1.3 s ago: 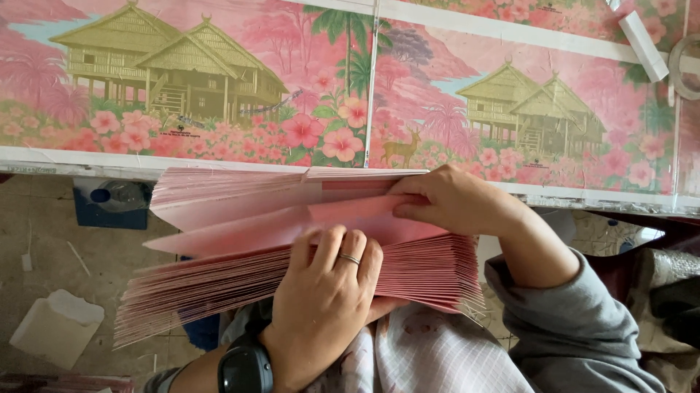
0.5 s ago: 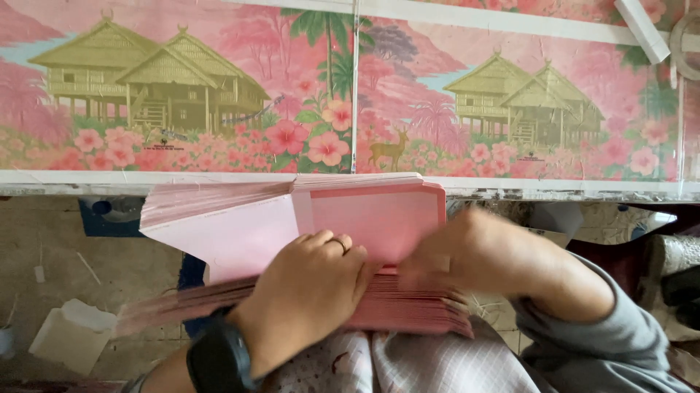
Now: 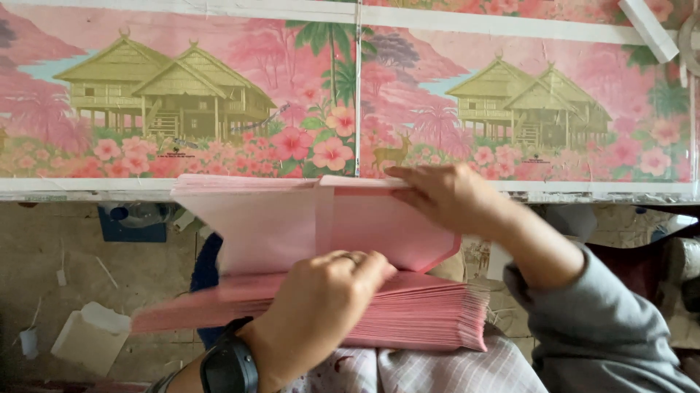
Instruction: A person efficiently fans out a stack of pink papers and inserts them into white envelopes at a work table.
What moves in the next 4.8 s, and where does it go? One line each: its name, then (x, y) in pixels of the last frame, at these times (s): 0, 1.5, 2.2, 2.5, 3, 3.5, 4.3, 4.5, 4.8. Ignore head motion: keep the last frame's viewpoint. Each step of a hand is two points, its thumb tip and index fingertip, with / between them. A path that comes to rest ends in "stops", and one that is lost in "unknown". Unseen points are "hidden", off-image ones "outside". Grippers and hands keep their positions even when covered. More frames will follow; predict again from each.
stack of pink paper envelopes: (317, 267) (311, 273) (311, 271) (313, 272) (311, 274) (313, 274) (313, 275) (310, 274) (305, 275)
left hand: (389, 277)/(377, 280) (350, 270)/(358, 273) (340, 263)/(356, 228) (338, 269)/(352, 271) (337, 266)/(354, 268) (342, 265)/(355, 261) (347, 274)/(358, 261) (344, 264)/(353, 248) (349, 272)/(354, 259)
right hand: (398, 195)/(387, 171) (386, 218)/(384, 210) (397, 231)/(372, 222) (388, 228)/(372, 209) (388, 230)/(375, 208) (393, 225)/(376, 204) (388, 218)/(372, 213) (393, 223)/(392, 216) (387, 249)/(363, 237)

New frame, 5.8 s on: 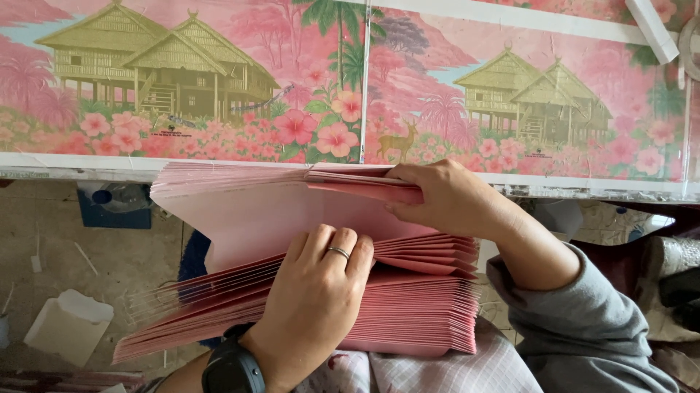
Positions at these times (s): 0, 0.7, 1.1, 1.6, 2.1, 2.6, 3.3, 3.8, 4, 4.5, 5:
left hand: (349, 258)/(361, 241) (366, 255)/(356, 230) (382, 276)/(360, 256) (388, 277)/(365, 240) (386, 269)/(370, 236) (389, 264)/(364, 254) (382, 260)/(356, 212) (385, 264)/(356, 214) (386, 269)/(363, 257) (383, 276)/(361, 254) (386, 272)/(359, 225)
right hand: (391, 208)/(387, 186) (397, 209)/(381, 198) (404, 206)/(383, 194) (394, 212)/(382, 194) (394, 211)/(380, 193) (398, 213)/(386, 198) (408, 214)/(383, 206) (400, 217)/(373, 210) (391, 209)/(377, 196) (390, 202)/(380, 196) (395, 230)/(366, 215)

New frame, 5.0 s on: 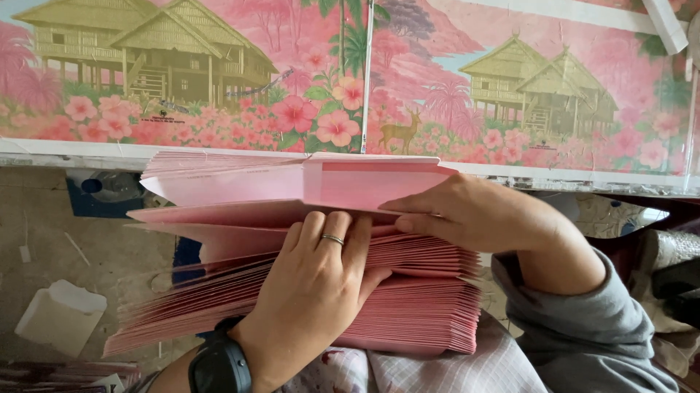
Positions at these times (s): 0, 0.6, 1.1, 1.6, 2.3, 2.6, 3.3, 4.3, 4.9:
stack of pink paper envelopes: (310, 257) (308, 257) (309, 258) (310, 258) (312, 256) (311, 277) (316, 263) (317, 263) (319, 254)
left hand: (390, 268)/(363, 218) (390, 275)/(359, 233) (394, 274)/(361, 248) (392, 276)/(360, 243) (396, 274)/(364, 234) (400, 282)/(378, 239) (403, 268)/(373, 201) (409, 281)/(366, 246) (402, 280)/(364, 232)
right hand: (401, 224)/(370, 208) (397, 208)/(377, 204) (401, 204)/(380, 200) (396, 191)/(386, 185) (413, 185)/(402, 184) (408, 218)/(382, 207) (413, 208)/(383, 186) (406, 188)/(384, 192) (399, 189)/(388, 171)

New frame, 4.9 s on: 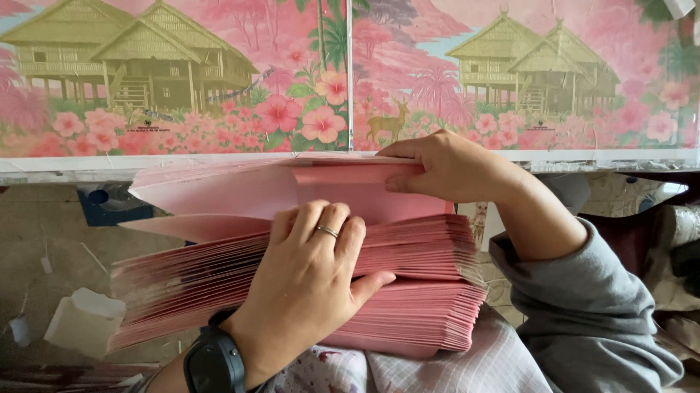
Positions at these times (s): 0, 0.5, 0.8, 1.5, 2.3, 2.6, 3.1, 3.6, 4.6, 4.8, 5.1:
stack of pink paper envelopes: (308, 255) (307, 259) (308, 259) (307, 259) (306, 259) (303, 265) (304, 258) (304, 259) (303, 258) (301, 268) (307, 268)
left hand: (393, 278)/(351, 232) (394, 279)/(351, 232) (394, 277)/(346, 235) (395, 271)/(351, 203) (394, 272)/(348, 203) (397, 270)/(346, 192) (392, 277)/(350, 223) (395, 286)/(345, 244) (395, 285)/(347, 231) (395, 274)/(345, 196) (395, 290)/(352, 208)
right hand: (387, 184)/(377, 167) (392, 191)/(378, 181) (389, 166)/(375, 168) (398, 190)/(372, 187) (394, 187)/(369, 181) (401, 201)/(364, 194) (379, 191)/(375, 175) (385, 190)/(374, 173) (390, 180)/(380, 175) (392, 200)/(366, 191) (390, 190)/(367, 180)

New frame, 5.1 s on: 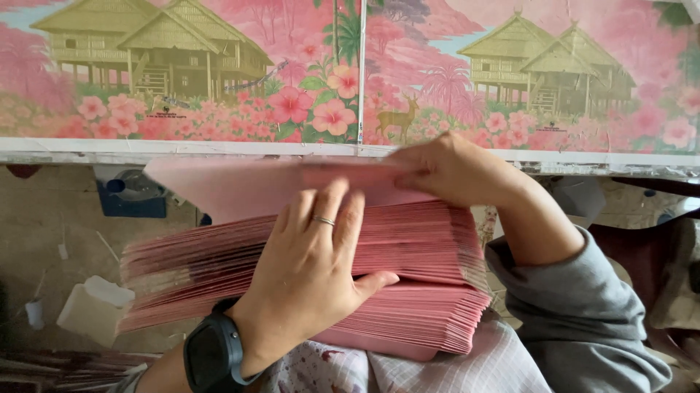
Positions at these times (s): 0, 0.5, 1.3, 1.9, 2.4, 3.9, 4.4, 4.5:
stack of pink paper envelopes: (311, 253) (317, 257) (311, 252) (297, 235) (295, 234) (292, 228) stops
left hand: (396, 278)/(357, 194) (401, 278)/(356, 192) (403, 261)/(354, 170) (377, 262)/(349, 197) (378, 263)/(350, 200) (371, 245)/(348, 189) (377, 229)/(353, 183) (374, 228)/(353, 184)
right hand: (396, 181)/(373, 171) (400, 184)/(380, 169) (400, 188)/(397, 192) (380, 196)/(371, 175) (374, 176)/(371, 167) (317, 170)/(323, 145) (351, 162)/(336, 143) (355, 171)/(338, 141)

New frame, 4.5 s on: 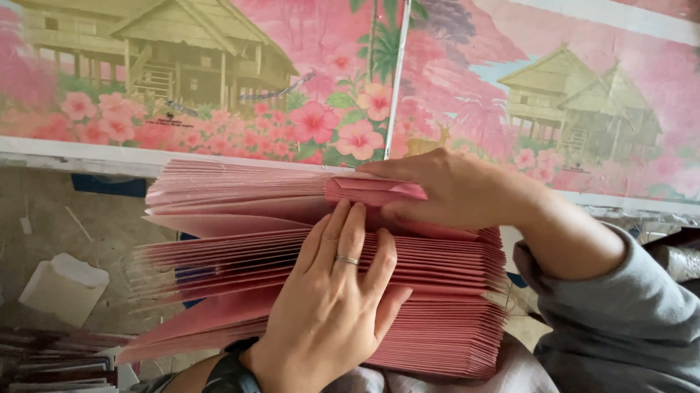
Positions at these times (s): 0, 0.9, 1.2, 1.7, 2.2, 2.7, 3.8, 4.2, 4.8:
stack of pink paper envelopes: (319, 267) (335, 278) (335, 285) (330, 276) stops
left hand: (409, 285)/(388, 233) (429, 283)/(394, 219) (435, 299)/(396, 251) (431, 297)/(399, 241) (429, 293)/(395, 240) (427, 284)/(394, 221) (429, 307)/(392, 246) (435, 304)/(388, 255) (433, 300)/(391, 255)
right hand: (385, 209)/(364, 167) (436, 218)/(413, 220) (426, 210)/(413, 206) (423, 182)/(426, 192) (418, 199)/(415, 193) (415, 196)/(409, 190) (413, 195)/(447, 204) (426, 212)/(421, 208) (427, 205)/(416, 196)

